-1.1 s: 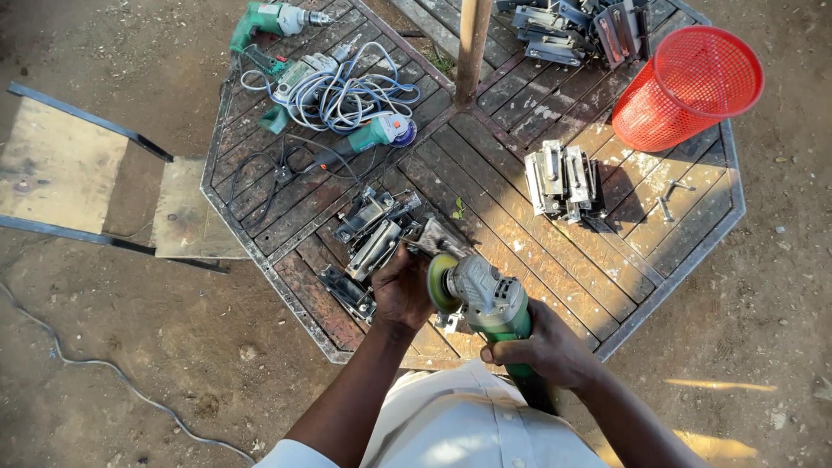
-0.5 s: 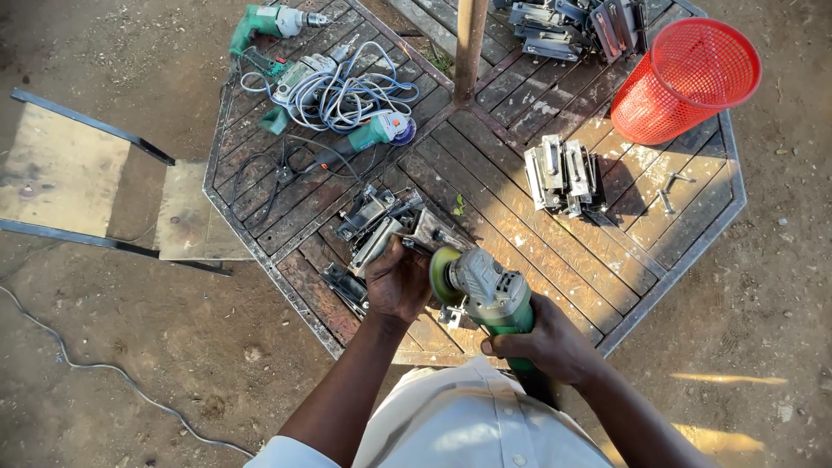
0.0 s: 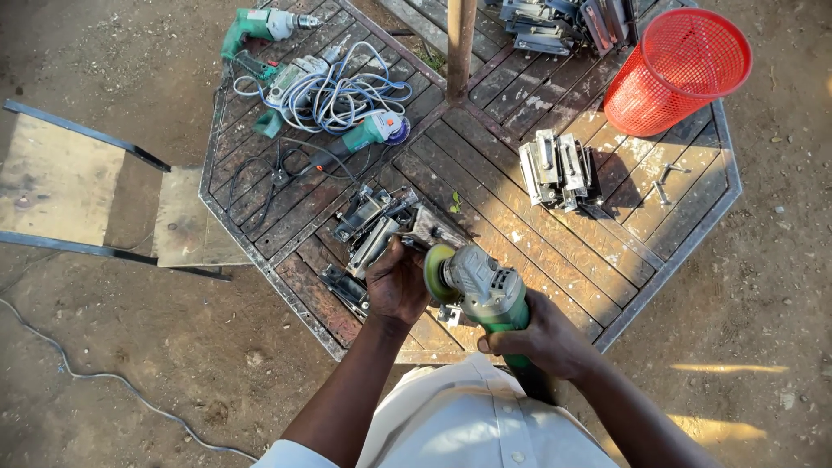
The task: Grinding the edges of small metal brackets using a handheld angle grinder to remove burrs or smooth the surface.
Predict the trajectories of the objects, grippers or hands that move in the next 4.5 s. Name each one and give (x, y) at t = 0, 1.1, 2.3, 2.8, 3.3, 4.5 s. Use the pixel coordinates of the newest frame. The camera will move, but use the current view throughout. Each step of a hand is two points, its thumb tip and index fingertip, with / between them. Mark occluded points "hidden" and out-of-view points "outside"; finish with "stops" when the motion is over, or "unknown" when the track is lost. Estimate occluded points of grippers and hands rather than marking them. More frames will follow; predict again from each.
green and grey angle grinder with yellow-green disc: (490, 296) (497, 301) (526, 295) (535, 301) (538, 297) (578, 308)
small metal bracket: (433, 234) (433, 240) (431, 249) stops
small metal bracket: (451, 311) (451, 311) (451, 311) (451, 311) (469, 280) (505, 239)
left hand: (401, 246)/(408, 234) (399, 246)/(407, 233) (445, 257)/(441, 252) (451, 258)/(445, 258) (471, 294)/(462, 237) (473, 227)/(483, 227)
right hand: (477, 350)/(477, 318) (489, 351)/(486, 320) (513, 344)/(521, 313) (520, 349)/(527, 314) (529, 341)/(544, 311) (570, 347)/(568, 333)

